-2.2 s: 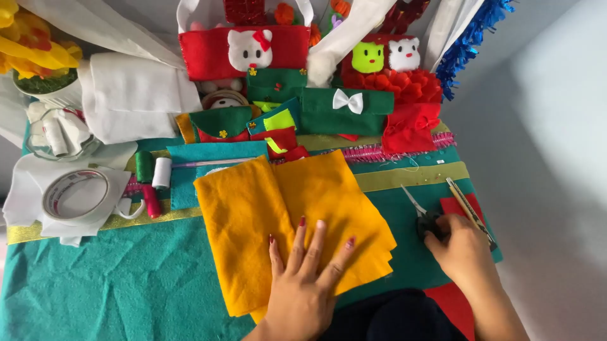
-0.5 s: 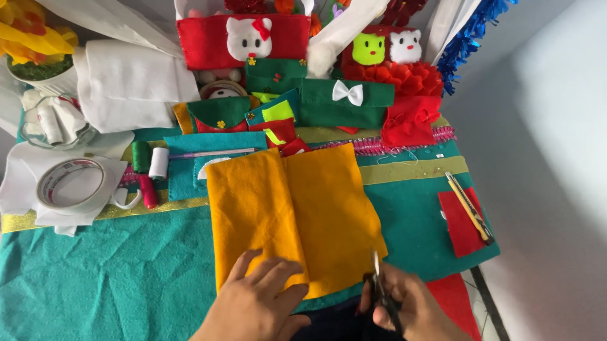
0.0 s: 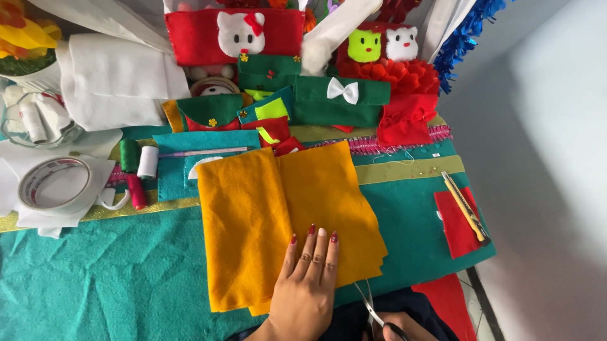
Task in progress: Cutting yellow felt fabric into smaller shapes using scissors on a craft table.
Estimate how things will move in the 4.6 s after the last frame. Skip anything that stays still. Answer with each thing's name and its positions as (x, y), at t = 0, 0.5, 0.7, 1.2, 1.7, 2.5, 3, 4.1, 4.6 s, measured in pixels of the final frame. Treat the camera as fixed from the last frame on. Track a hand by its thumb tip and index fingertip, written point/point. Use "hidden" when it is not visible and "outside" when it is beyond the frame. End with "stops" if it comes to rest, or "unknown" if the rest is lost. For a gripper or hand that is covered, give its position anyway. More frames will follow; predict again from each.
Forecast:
black-handled scissors: (374, 315) (372, 305) (371, 309) (431, 250) (403, 226) (411, 207) (397, 233) (327, 255) (346, 266)
folded yellow felt: (288, 227) (287, 226) (287, 225) (289, 225) (291, 227) (273, 214) (278, 216) stops
left hand: (325, 272)/(336, 240) (354, 319)/(343, 334) (323, 293)/(340, 310) (302, 283)/(332, 291) (211, 256)/(196, 239) (210, 272)/(213, 206) (288, 294)/(270, 215) (298, 293)/(309, 242) (306, 275)/(313, 248)
right hand: (375, 321)/(367, 340) (376, 309)/(368, 330) (370, 320)/(363, 333) (414, 271)/(389, 268) (381, 237)/(392, 207) (388, 219)/(407, 186) (377, 253)/(397, 210) (334, 274)/(337, 238) (332, 273)/(360, 260)

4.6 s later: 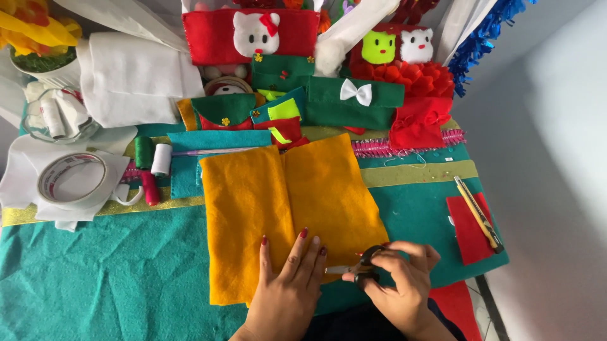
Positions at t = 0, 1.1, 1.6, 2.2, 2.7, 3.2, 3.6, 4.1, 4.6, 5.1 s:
black-handled scissors: (357, 269) (395, 224) (384, 240) (366, 231) (370, 230) (371, 230) (380, 232) (360, 285) (359, 282) (365, 282)
left hand: (316, 277)/(324, 250) (336, 295)/(343, 251) (333, 296)/(344, 250) (333, 297)/(350, 252) (339, 285)/(357, 262) (326, 277)/(315, 240) (336, 281)/(321, 247) (347, 282)/(331, 237) (348, 279)/(331, 236) (354, 279)/(333, 233)
right hand: (343, 275)/(372, 263) (381, 241)/(410, 215) (366, 252)/(387, 241) (369, 252)/(369, 233) (352, 247)/(348, 257) (381, 247)/(389, 235) (387, 257)/(391, 241) (335, 321)/(367, 293) (337, 312)/(369, 299) (361, 299)/(374, 285)

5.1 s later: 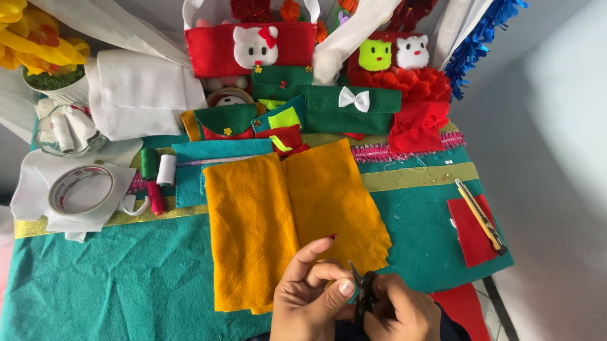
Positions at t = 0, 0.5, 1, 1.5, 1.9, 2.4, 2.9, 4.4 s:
black-handled scissors: (362, 289) (362, 285) (365, 286) (366, 281) (368, 281) (371, 283) (371, 278) (367, 310)
left hand: (349, 286)/(329, 240) (350, 285)/(329, 237) (350, 284)/(327, 236) (350, 283)/(325, 234) (347, 281)/(318, 227) (349, 284)/(319, 226) (347, 283)/(316, 225) (336, 307)/(344, 240)
right hand: (359, 306)/(371, 291) (337, 312)/(371, 302) (342, 312)/(372, 284) (366, 301)/(378, 281) (368, 288)/(382, 277) (359, 299)/(382, 272) (373, 284)/(389, 273) (373, 313)/(379, 294)

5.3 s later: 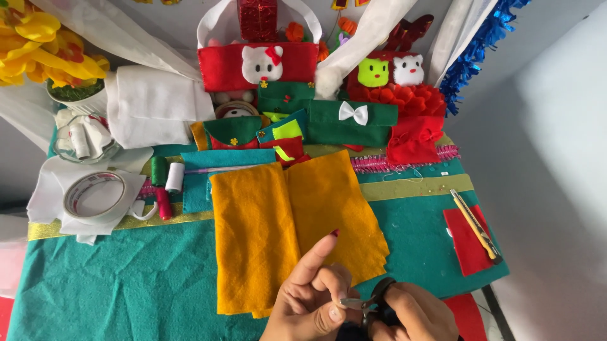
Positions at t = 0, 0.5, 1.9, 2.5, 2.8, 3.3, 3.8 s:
black-handled scissors: (365, 305) (365, 309) (370, 304) (370, 303) (372, 299) (418, 262) (376, 326)
left hand: (342, 309)/(332, 235) (342, 309)/(333, 237) (341, 306)/(318, 230) (342, 305)/(317, 230) (343, 302)/(317, 227) (341, 292)/(349, 243) (341, 282)/(337, 264)
right hand: (383, 314)/(383, 307) (381, 320)/(382, 307) (392, 311)/(389, 294) (385, 308)/(388, 294) (385, 296)/(391, 293) (397, 277)/(418, 277) (374, 329)/outside

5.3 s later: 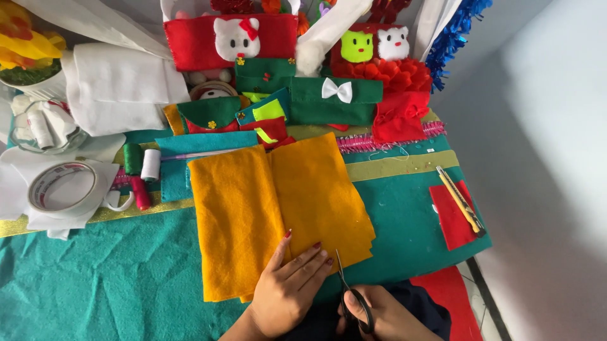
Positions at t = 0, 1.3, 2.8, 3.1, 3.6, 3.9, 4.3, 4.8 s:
black-handled scissors: (346, 287) (338, 296) (342, 286) (341, 289) (340, 290) (341, 291) (341, 294) (340, 289)
left hand: (318, 275)/(331, 264) (301, 270)/(309, 265) (320, 279)/(327, 277) (318, 279)/(327, 275) (319, 280)/(328, 275) (320, 281)/(329, 276) stops
right hand: (341, 286)/(340, 315) (331, 302)/(340, 326) (335, 292)/(340, 322) (334, 294)/(340, 323) (333, 303)/(340, 326) (335, 305)/(340, 327) (334, 307)/(343, 326) (334, 296)/(333, 324)

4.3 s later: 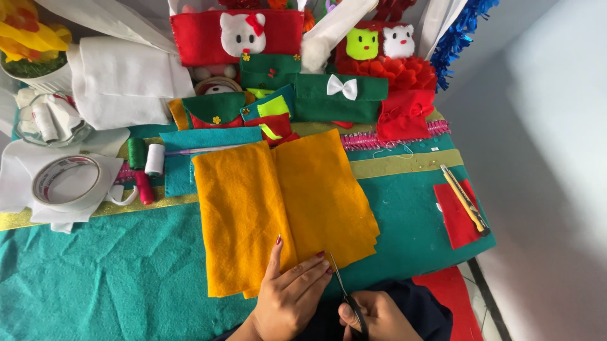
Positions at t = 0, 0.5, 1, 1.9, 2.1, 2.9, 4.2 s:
black-handled scissors: (344, 292) (344, 287) (338, 276) (338, 274) (338, 274) (333, 259) (333, 259)
right hand: (337, 305)/(346, 324) (337, 293)/(336, 322) (332, 279)/(336, 309) (330, 285)/(338, 306) (330, 283)/(339, 305) (326, 264)/(334, 299) (323, 266)/(332, 291)

